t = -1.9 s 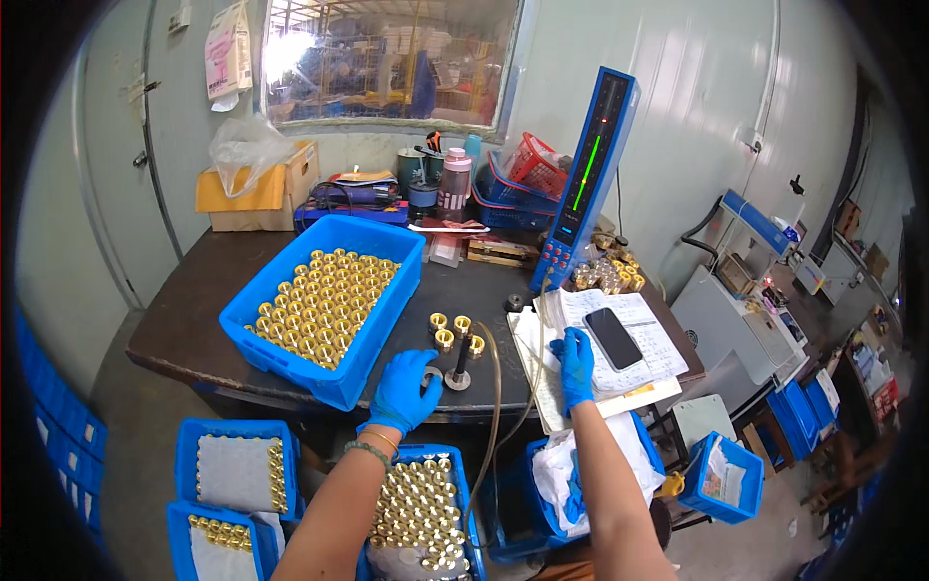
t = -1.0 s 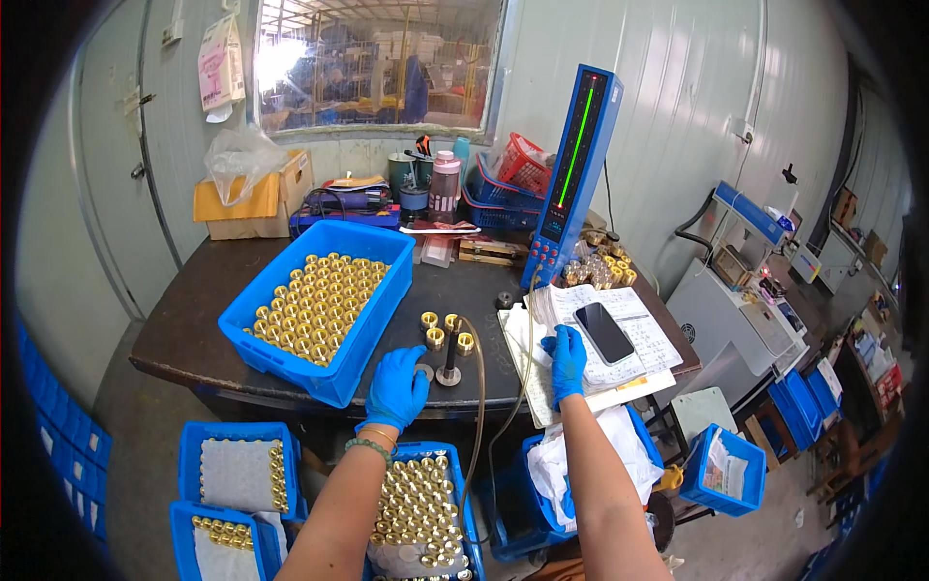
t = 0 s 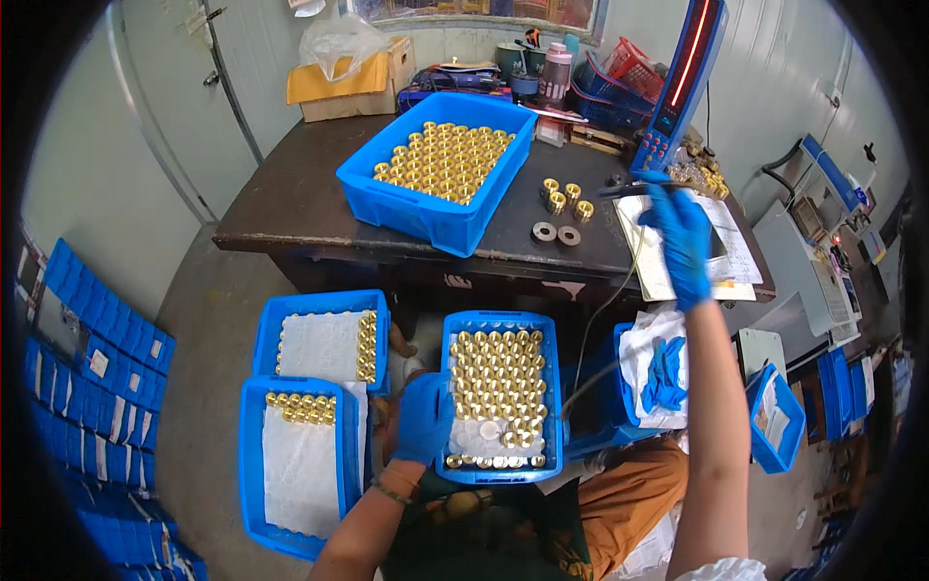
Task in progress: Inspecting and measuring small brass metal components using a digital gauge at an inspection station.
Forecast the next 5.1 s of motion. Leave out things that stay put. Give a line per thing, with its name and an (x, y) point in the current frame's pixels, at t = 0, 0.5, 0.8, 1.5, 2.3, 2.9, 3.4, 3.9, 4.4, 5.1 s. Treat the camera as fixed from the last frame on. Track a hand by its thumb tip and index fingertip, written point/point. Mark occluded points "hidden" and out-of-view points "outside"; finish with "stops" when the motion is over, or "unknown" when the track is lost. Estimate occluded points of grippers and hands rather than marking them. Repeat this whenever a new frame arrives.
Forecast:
black and steel gauge probe with hose: (630, 190) (645, 422) (578, 444) (469, 490) (516, 536) hidden hidden hidden hidden hidden
small brass cylindrical component: hidden hidden hidden (447, 459) (514, 535) (530, 569) (531, 559) (522, 526) (595, 531) (645, 567)
left hand: (452, 397)/(449, 379) (461, 407)/(460, 408) (460, 407)/(459, 407) (449, 464)/(453, 437) (519, 541)/(525, 492) (526, 572)/(538, 518) (533, 563)/(534, 504) (503, 484)/(541, 486) (570, 532)/(595, 468) outside/(627, 498)
right hand: (651, 191)/(641, 185) (631, 473)/(652, 418) (577, 488)/(569, 460) (472, 516)/(471, 519) (504, 549)/(503, 554) (498, 555)/(500, 541) (503, 554)/(504, 536) (509, 541)/(513, 520) unknown

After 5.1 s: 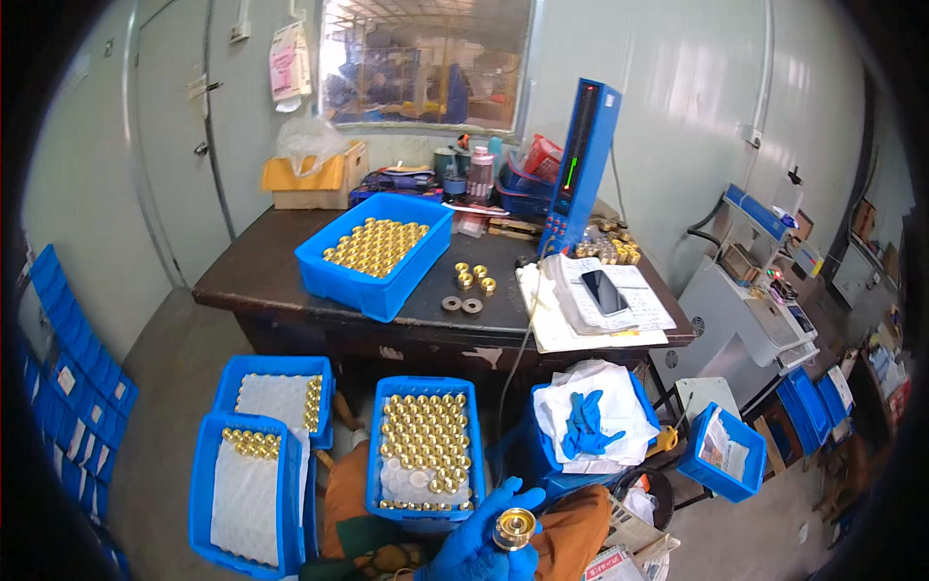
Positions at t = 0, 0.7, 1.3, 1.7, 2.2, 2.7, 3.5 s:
black and steel gauge probe with hose: hidden (393, 521) (395, 531) (425, 533) (427, 500) (429, 524) hidden
small brass cylindrical component: (514, 527) (226, 444) stops
small brass cylindrical component: hidden hidden hidden hidden (410, 468) (413, 491) (436, 525)
left hand: (519, 560)/(509, 484) (231, 444)/(218, 419) (347, 455)/(342, 440) (411, 463)/(409, 464) (417, 481)/(431, 464) (432, 508)/(446, 479) (425, 538)/(450, 502)
right hand: (515, 503)/(512, 499) (393, 537)/(397, 553) (390, 550)/(393, 558) (420, 552)/(420, 560) (427, 520)/(419, 537) (428, 533)/(426, 529) (427, 547)/(425, 530)

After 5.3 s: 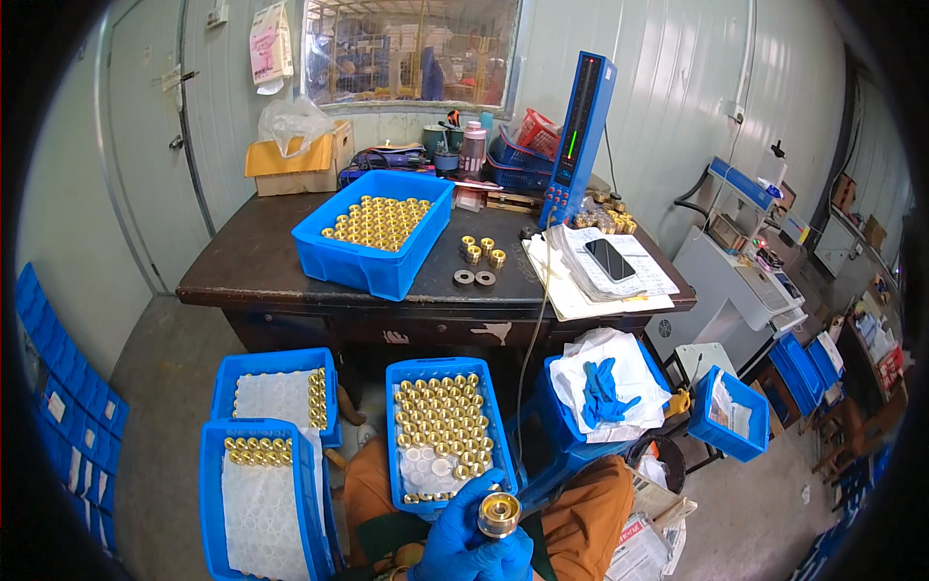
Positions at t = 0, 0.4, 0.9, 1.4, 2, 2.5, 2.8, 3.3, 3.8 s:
black and steel gauge probe with hose: hidden hidden hidden hidden (456, 494) (477, 487) (466, 489) (475, 498) (476, 499)
small brass cylindrical component: (499, 514) (501, 515) (477, 504) (459, 504) (287, 472) (297, 468) (293, 468) stops
left hand: (507, 536)/(489, 477) (497, 550)/(500, 482) (469, 523)/(458, 465) (451, 522)/(439, 466) (299, 480)/(252, 439) (303, 474)/(268, 438) (278, 457)/(275, 434) (321, 437)/(387, 426) (406, 461)/(425, 459)

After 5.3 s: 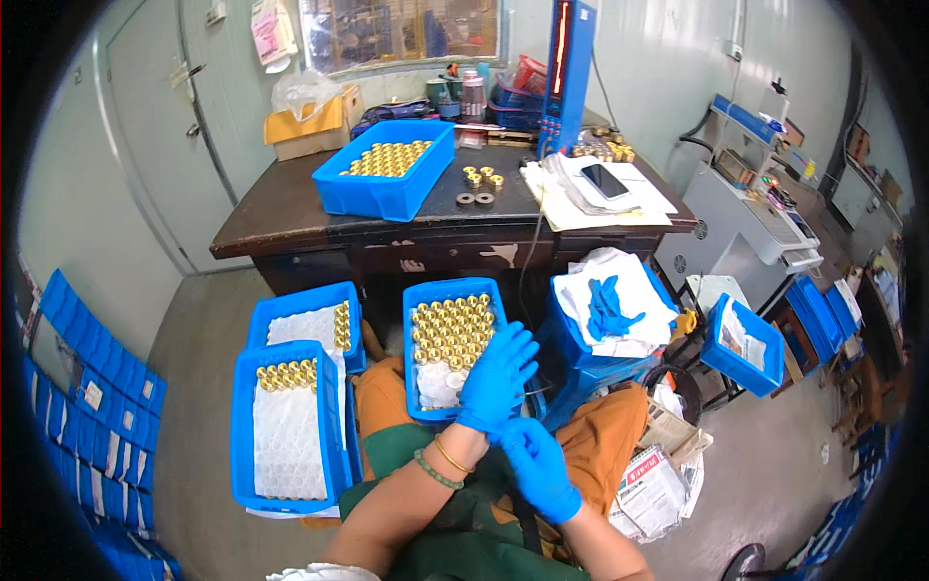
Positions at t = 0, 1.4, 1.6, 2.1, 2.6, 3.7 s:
left hand: (501, 343)/(518, 327) (575, 472)/(572, 445) (532, 429)/(535, 417) (464, 354)/(461, 357) (515, 353)/(527, 337) (282, 564)/(281, 568)
right hand: (493, 451)/(493, 438) (600, 355)/(578, 346) (548, 371)/(543, 359) (567, 471)/(560, 455) (549, 392)/(551, 366) unknown

